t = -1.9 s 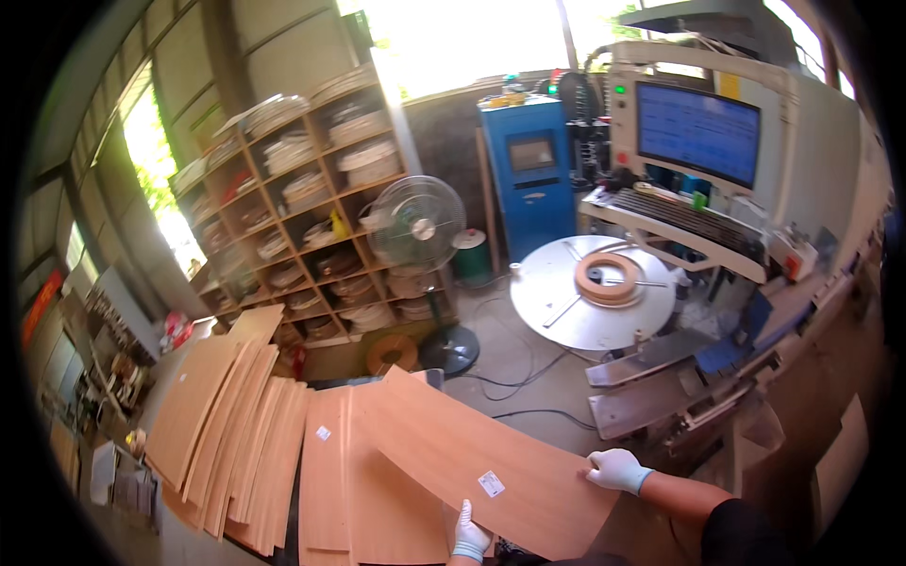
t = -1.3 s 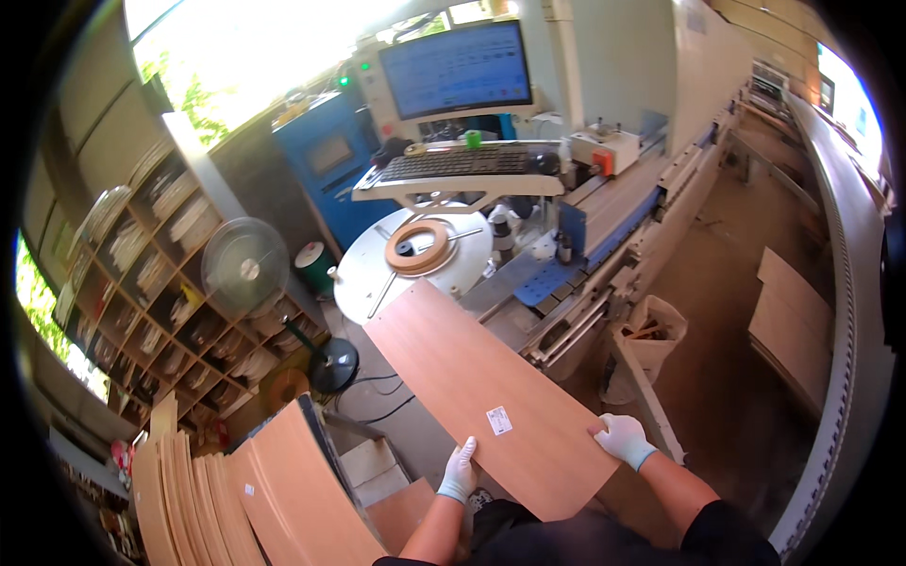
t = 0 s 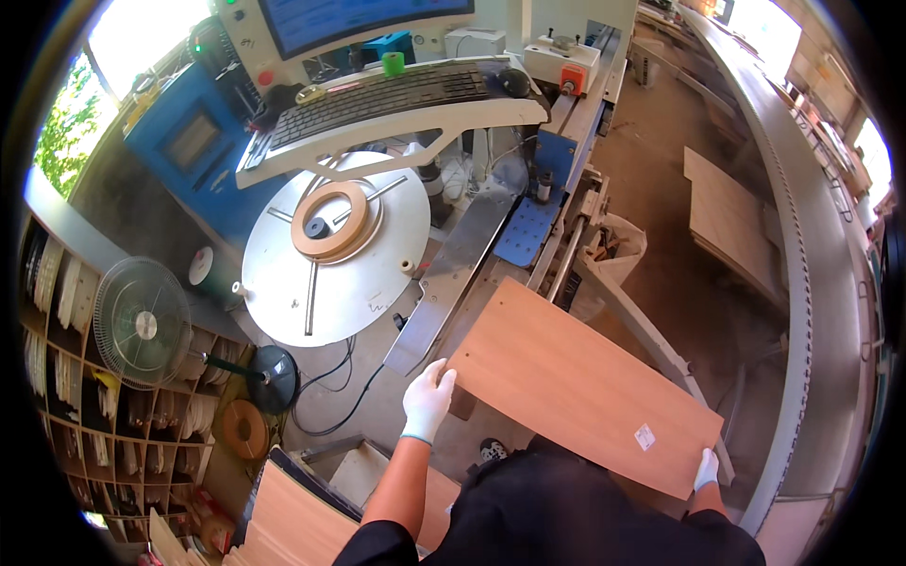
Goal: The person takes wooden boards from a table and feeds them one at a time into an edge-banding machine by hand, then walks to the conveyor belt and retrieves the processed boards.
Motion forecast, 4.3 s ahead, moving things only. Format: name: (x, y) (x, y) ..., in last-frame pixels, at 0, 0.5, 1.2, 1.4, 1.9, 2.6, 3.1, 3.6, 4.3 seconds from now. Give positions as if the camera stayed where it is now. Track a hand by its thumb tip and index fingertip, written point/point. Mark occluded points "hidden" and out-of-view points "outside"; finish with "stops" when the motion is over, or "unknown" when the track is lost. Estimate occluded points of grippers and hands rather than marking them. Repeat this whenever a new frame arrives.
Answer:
long wooden board with label: (580, 385) (584, 371) (626, 310) (623, 300) (655, 241) (675, 64) stops
left hand: (452, 372)/(443, 360) (468, 372)/(464, 386) (554, 317)/(560, 326) (554, 304)/(555, 306) (537, 394)/(536, 396) (455, 531)/(452, 525) outside outside outside
right hand: (706, 444)/(700, 441) (720, 417)/(715, 416) (732, 349)/(727, 349) (728, 334)/(725, 331) (661, 291)/(674, 269) (564, 394)/(562, 392) (553, 414)/(550, 412) (549, 415)/(543, 413) (468, 457)/(462, 456)

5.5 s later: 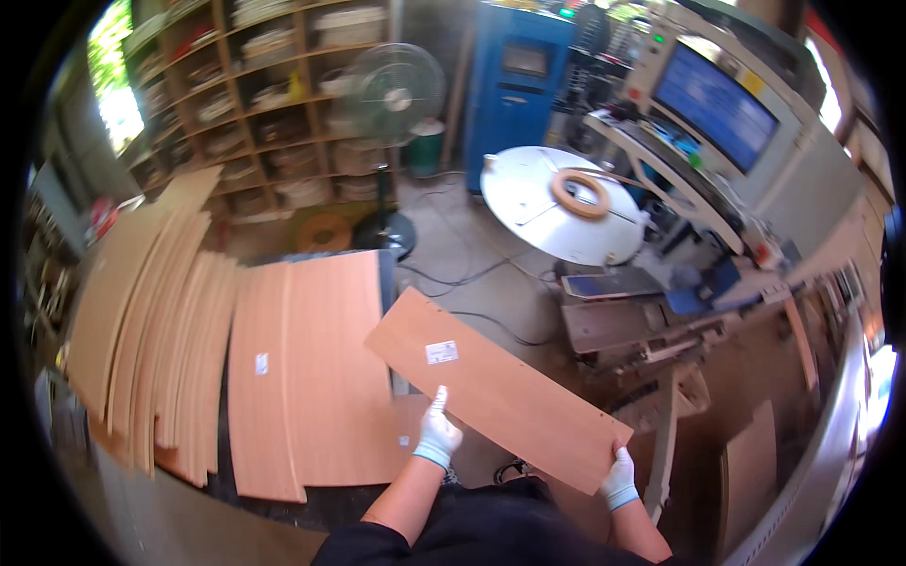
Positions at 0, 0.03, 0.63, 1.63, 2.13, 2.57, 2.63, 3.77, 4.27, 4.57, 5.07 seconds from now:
short narrow wooden board with label: (495, 392) (510, 392) (642, 417) (743, 363) (736, 379) (812, 334) stops
long narrow wooden board with label: (262, 382) (262, 382) (262, 382) (262, 382) (262, 382) (262, 382) (262, 382) (267, 381) (275, 402) (329, 367) (410, 356)
left hand: (434, 384)/(445, 378) (449, 384)/(459, 378) (579, 417)/(578, 425) (669, 382)/(662, 400) (652, 397)/(640, 404) (431, 452)/(424, 458) (417, 462)/(413, 468) (296, 484)/(306, 492) (360, 494)/(370, 495) (448, 439)/(447, 427) (415, 456)/(428, 457)
right hand: (610, 441)/(599, 433) (618, 449)/(606, 442) (607, 541)/(592, 527) (702, 478)/(692, 470) (717, 466)/(722, 461) (710, 436)/(693, 435) (680, 428)/(668, 429) (619, 473)/(614, 467) (538, 422)/(531, 418) (429, 420)/(424, 423) (535, 389)/(520, 390)

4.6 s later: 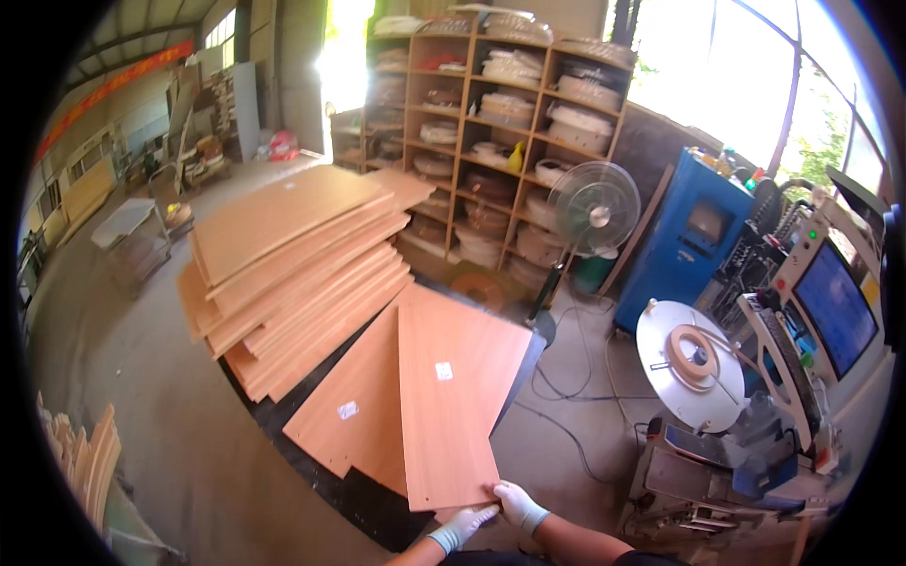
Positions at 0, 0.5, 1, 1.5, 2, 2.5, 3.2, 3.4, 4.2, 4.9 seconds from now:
long narrow wooden board with label: (443, 396) (508, 426) (540, 446) (635, 540) (681, 545) (706, 544) (741, 555) (749, 556) (765, 537) (765, 537)
long wooden board with label and drilled holes: (351, 396) (351, 396) (351, 396) (351, 396) (351, 396) (351, 396) (351, 396) (351, 396) (351, 396) (400, 371)
left hand: (495, 504)/(497, 496) (447, 506)/(456, 513) (470, 435)/(476, 437) (565, 543)/(558, 552) (614, 535)/(606, 541) (645, 521)/(634, 534) (699, 531)/(689, 543) (713, 534)/(701, 543) (389, 514)/(396, 520) (365, 472)/(338, 455)
right hand: (487, 483)/(479, 483) (580, 504)/(566, 501) (589, 540)/(584, 537) outside outside outside unknown

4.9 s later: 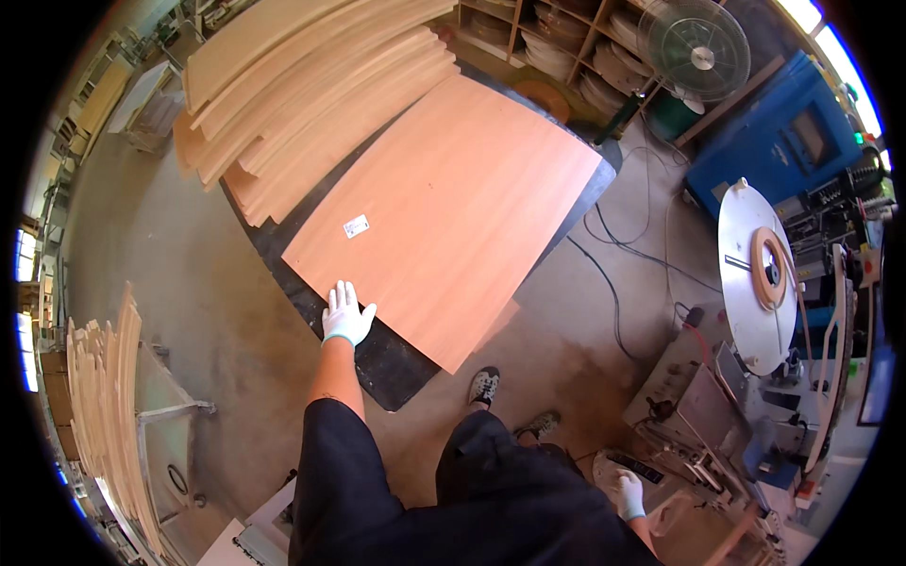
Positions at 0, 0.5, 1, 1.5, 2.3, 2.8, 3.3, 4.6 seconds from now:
long wooden board with label and drilled holes: (375, 184) (376, 187) (371, 186) (363, 199) (321, 263) (332, 287) (511, 280) (619, 389)
left hand: (372, 302)/(345, 280) (368, 305)/(344, 283) (350, 295)/(330, 274) (325, 328)/(305, 303) (255, 384)/(262, 379) (288, 395)/(302, 383) (549, 381)/(555, 373) (500, 299)/(523, 304)
right hand: (619, 472)/(615, 467) (639, 455)/(635, 451) (629, 461)/(626, 457) (615, 502)/(612, 498) (616, 458)/(614, 452) (577, 421)/(575, 414) (558, 371)/(534, 351) (632, 484)/(619, 483)

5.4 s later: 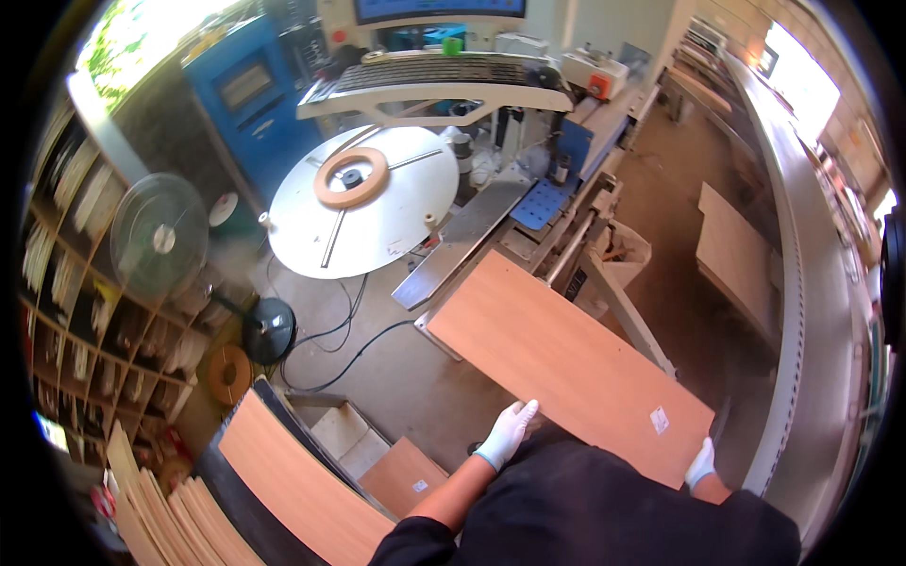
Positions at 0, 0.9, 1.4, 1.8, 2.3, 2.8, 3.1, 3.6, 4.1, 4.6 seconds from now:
long wooden board with label and drilled holes: (569, 362) (610, 298) (640, 271) (663, 234) (653, 213) stops
plain wooden board: (297, 488) (297, 488) (297, 488) (297, 488) (297, 488) (297, 488) (310, 501) (291, 528) (286, 551) (226, 550)
large wide wooden board with label: (130, 531) (130, 531) (130, 531) (130, 531) (130, 531) (130, 531) (130, 531) (130, 531) (130, 531) outside
left hand: (534, 399)/(541, 404) (541, 303)/(547, 314) (567, 264)/(572, 275) (541, 349)/(539, 357) (476, 497)/(482, 500) (519, 545)/(525, 544) (503, 549)/(507, 546) (468, 565)/(472, 559) outside unknown
right hand: (709, 432)/(691, 427) (728, 369)/(713, 368) (734, 344)/(726, 341) (678, 262)/(672, 246) (492, 349)/(484, 349) (423, 496)/(418, 498) (349, 459)/(343, 453) (353, 480)/(355, 477) (354, 500)/(369, 501) (354, 514)/(372, 514)

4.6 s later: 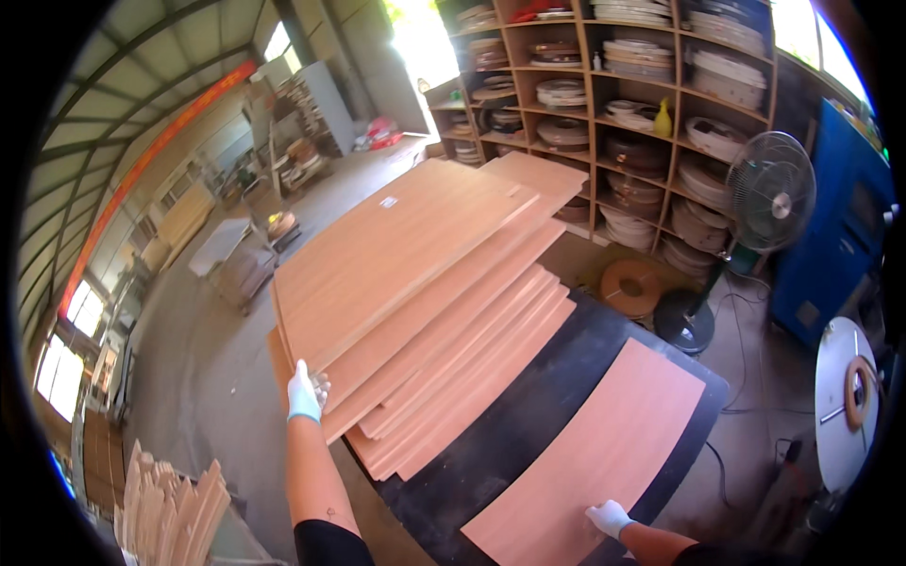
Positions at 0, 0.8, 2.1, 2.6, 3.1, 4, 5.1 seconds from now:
large wide wooden board with label: (389, 248) (434, 345) (587, 456) (598, 512) (692, 564) outside hidden
left hand: (298, 354)/(315, 367) (529, 475)/(543, 483) (474, 544)/(484, 548) (484, 564)/(502, 564) outside outside outside
right hand: (585, 503)/(588, 521) (571, 436)/(528, 448) (692, 491)/(683, 499) outside unknown

